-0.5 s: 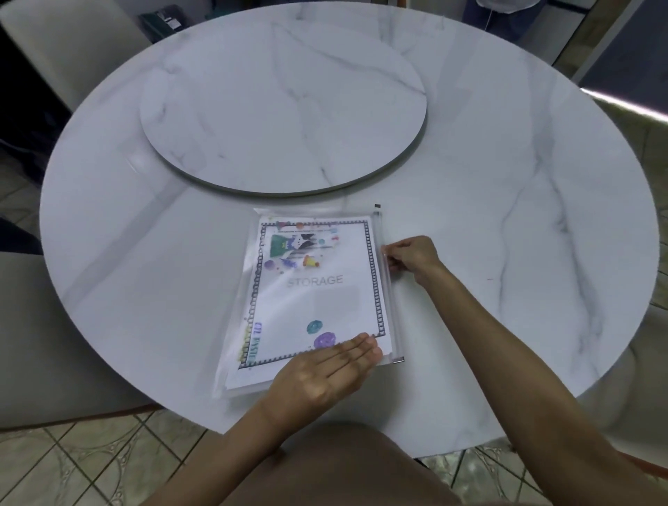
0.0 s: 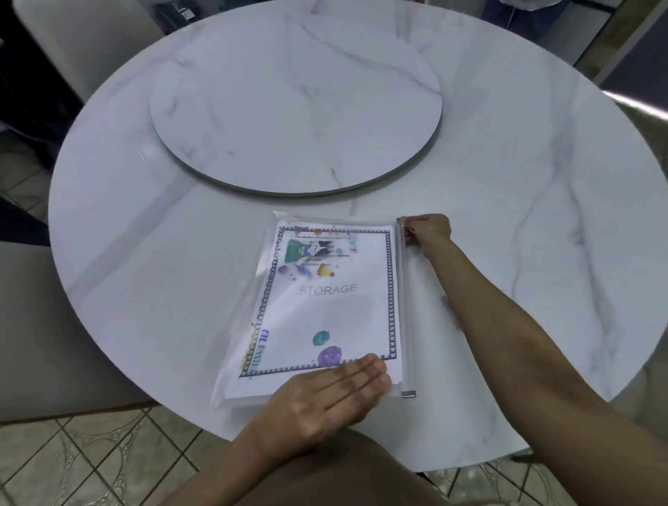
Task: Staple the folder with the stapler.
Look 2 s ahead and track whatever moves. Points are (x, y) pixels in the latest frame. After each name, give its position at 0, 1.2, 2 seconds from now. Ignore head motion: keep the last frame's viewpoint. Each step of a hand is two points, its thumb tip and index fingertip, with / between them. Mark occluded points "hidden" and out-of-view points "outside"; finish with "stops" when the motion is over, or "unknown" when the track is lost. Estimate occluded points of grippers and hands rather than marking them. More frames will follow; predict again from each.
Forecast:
clear zip folder with printed sheets: (322, 311) (370, 316) (374, 339)
small dark red stapler: (410, 237) (473, 311) (458, 310)
left hand: (373, 384)/(385, 368) (291, 308)/(282, 291) (305, 340)/(295, 305)
right hand: (399, 224)/(400, 226) (426, 302)/(428, 312) (461, 317)/(461, 294)

